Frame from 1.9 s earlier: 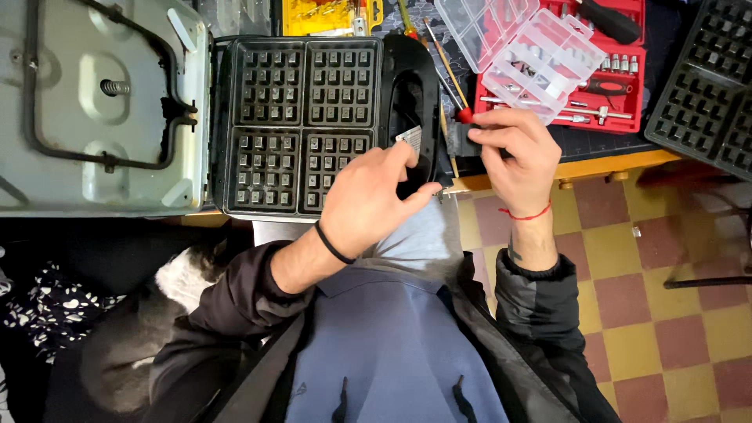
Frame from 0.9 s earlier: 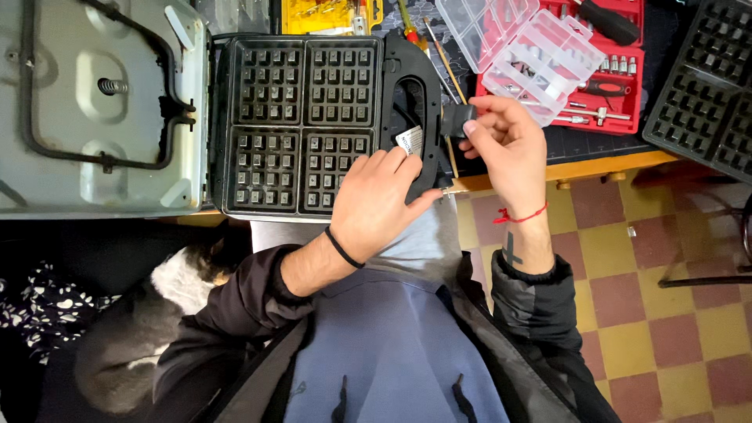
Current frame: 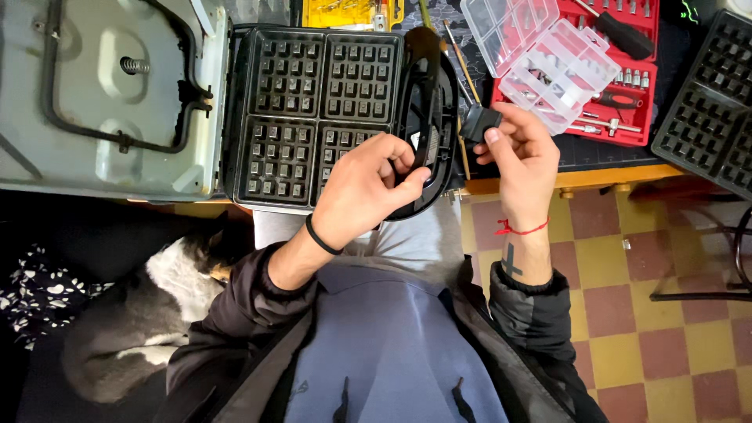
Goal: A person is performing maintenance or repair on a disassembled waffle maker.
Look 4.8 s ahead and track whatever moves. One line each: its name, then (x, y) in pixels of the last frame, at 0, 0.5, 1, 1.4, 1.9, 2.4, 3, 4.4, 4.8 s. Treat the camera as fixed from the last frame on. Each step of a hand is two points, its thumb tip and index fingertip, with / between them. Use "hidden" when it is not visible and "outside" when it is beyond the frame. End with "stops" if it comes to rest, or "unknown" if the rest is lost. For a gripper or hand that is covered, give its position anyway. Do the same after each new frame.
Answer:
black curved plastic handle cover: (421, 106) (389, 106) (332, 92) (320, 110) (318, 99) stops
small black plastic latch: (479, 123) (481, 124) (477, 130) (460, 144) (374, 178) (344, 143) (343, 140) (369, 136) (388, 154)
tiny metal spring: hidden hidden hidden hidden hidden hidden hidden (459, 130) (419, 150)
left hand: (422, 172)/(409, 165) (373, 144)/(380, 147) (303, 143)/(323, 142) (286, 158)/(296, 139) (300, 155)/(304, 123) (349, 150)/(343, 145) (344, 147)/(339, 139) (367, 150)/(363, 127) (381, 158)/(383, 142)
right hand: (491, 130)/(499, 105) (493, 132)/(500, 107) (487, 137)/(494, 112) (462, 156)/(479, 146) (388, 183)/(392, 177) (474, 125)/(466, 120) (449, 125)/(461, 130) (461, 127)/(463, 121) (419, 147)/(429, 130)

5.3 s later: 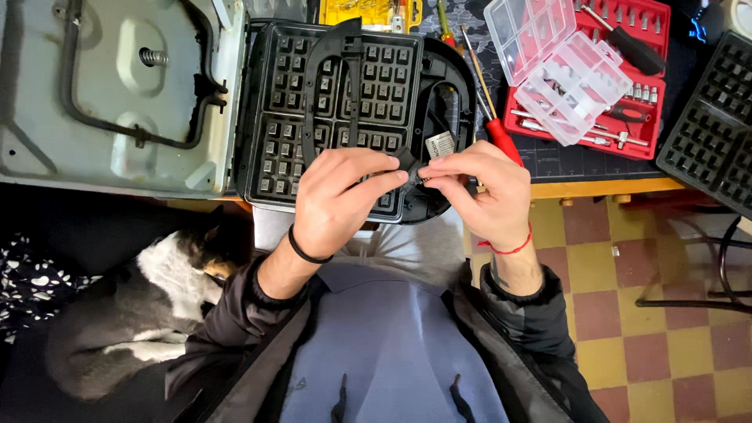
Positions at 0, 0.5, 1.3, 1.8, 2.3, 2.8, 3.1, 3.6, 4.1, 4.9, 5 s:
small black plastic latch: (407, 165) (406, 165) (411, 164) (416, 165) (425, 177) (393, 157) (385, 127) (377, 109) stops
tiny metal spring: (419, 177) (417, 180) (418, 179) (423, 156) hidden hidden hidden hidden hidden hidden hidden
left hand: (381, 170)/(404, 176) (384, 169)/(403, 173) (391, 164)/(405, 168) (405, 165)/(406, 156) (421, 177)/(427, 167) (389, 158)/(392, 137) (369, 149)/(345, 97) (331, 132)/(321, 92) (337, 139)/(327, 95) (337, 136)/(336, 99) (334, 134)/(338, 100)
right hand: (427, 173)/(430, 162) (423, 172)/(419, 171) (425, 174)/(424, 174) (422, 172)/(430, 147) (429, 168)/(427, 167) (398, 161)/(400, 145) (395, 129)/(396, 105) (382, 95)/(373, 92) (378, 94)/(369, 92) stops

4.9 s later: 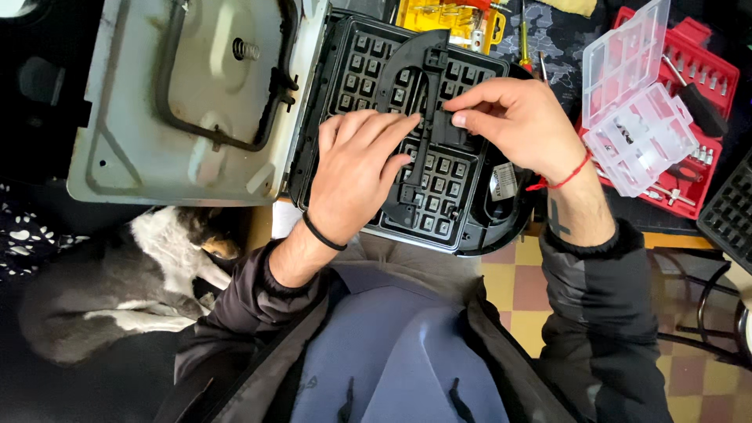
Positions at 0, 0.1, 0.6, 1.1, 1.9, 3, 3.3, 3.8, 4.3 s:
black curved plastic handle cover: (404, 125) (404, 125) (405, 124) (406, 113) (426, 119) stops
small black plastic latch: (449, 128) (446, 129) (465, 120) (511, 139) (555, 172) (558, 186) (561, 174) (550, 173) (547, 173)
left hand: (407, 156)/(417, 118) (405, 153)/(418, 119) (407, 151)/(423, 125) (402, 142)/(424, 133) (450, 152)/(464, 147) (543, 196)/(546, 158) (519, 169)/(525, 147) (514, 180)/(524, 161) (514, 187)/(526, 166)
right hand: (455, 116)/(446, 109) (452, 117)/(443, 108) (477, 110)/(468, 99) (525, 143)/(530, 120) (573, 176)/(581, 163) (549, 200)/(568, 183) (564, 188)/(569, 175) (553, 186)/(557, 174) (552, 186)/(556, 176)

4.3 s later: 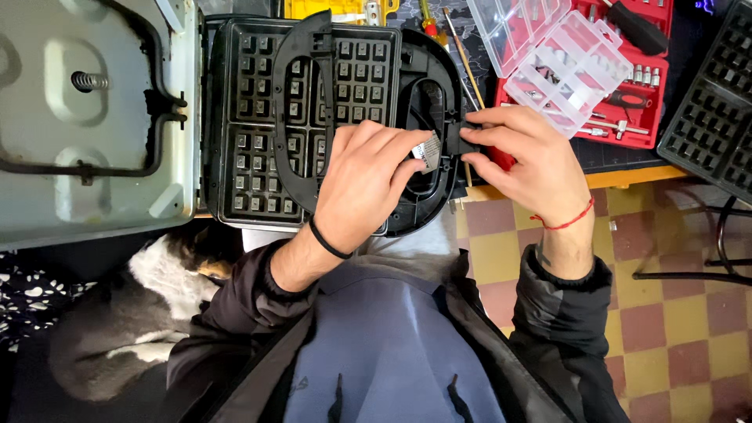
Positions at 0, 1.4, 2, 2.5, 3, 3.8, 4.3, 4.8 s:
small black plastic latch: (459, 137) (478, 139) (470, 149) (477, 145) (460, 135) stops
left hand: (424, 160)/(430, 135) (442, 184)/(441, 138) (451, 172)/(475, 111) (471, 176)/(476, 118) (427, 149)/(432, 105) (437, 170)/(441, 138) (437, 174)/(445, 136) (437, 176)/(445, 135)
right hand: (468, 150)/(467, 139) (475, 150)/(484, 124) (468, 164)/(485, 120) (482, 143)/(478, 141) (476, 134)/(475, 116) (468, 139)/(464, 122) stops

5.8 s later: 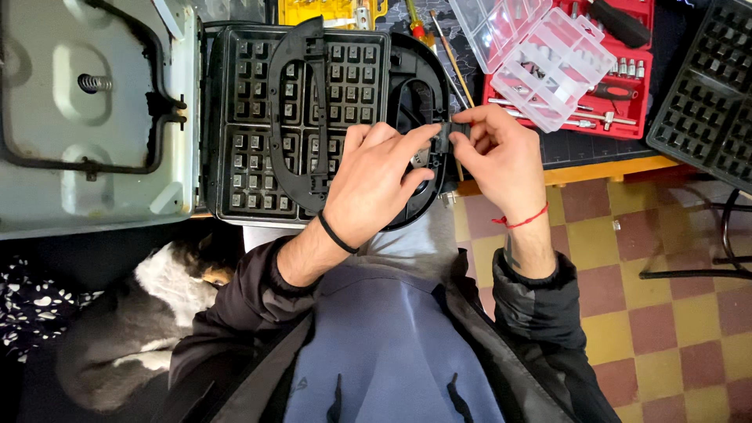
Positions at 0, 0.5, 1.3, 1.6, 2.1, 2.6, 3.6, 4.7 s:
left hand: (431, 172)/(435, 132) (438, 171)/(436, 156) (439, 170)/(439, 152) (439, 168)/(440, 147) (438, 151)/(435, 116) (438, 145)/(445, 123) (447, 155)/(443, 123) (428, 145)/(440, 133)
right hand: (458, 137)/(457, 121) (458, 132)/(457, 110) (462, 132)/(464, 113) (466, 128)/(466, 107) (465, 130)/(474, 101) (462, 135)/(474, 127) (458, 143)/(491, 128) (457, 137)/(459, 104)

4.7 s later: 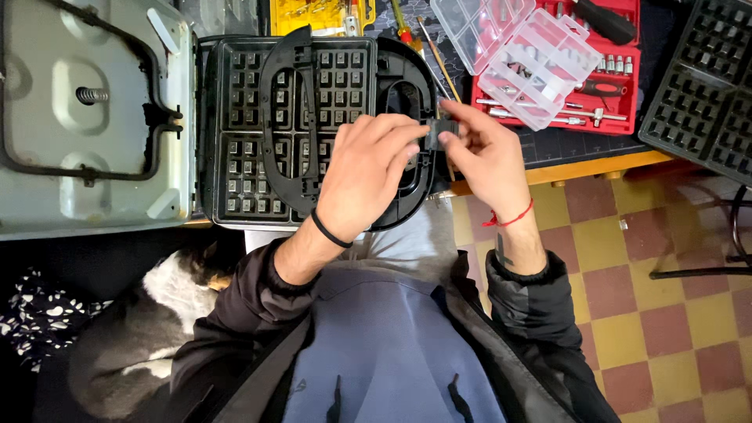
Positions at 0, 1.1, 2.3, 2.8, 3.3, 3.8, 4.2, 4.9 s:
small black plastic latch: (442, 134) (442, 137) (443, 134) (442, 133) (443, 130) (442, 132) (440, 132) (374, 121)
left hand: (414, 145)/(426, 133) (425, 158)/(431, 154) (355, 141)/(365, 125) (268, 129)/(249, 121) (273, 130)/(251, 110) (274, 116)/(265, 103) (276, 127)/(269, 89) (272, 135)/(271, 115)
right hand: (447, 137)/(447, 105) (445, 134)/(441, 128) (440, 134)/(446, 120) (442, 131)/(444, 119) (442, 130)/(444, 119) (441, 130)/(453, 117) (439, 132)/(449, 124) (375, 108)/(385, 103)

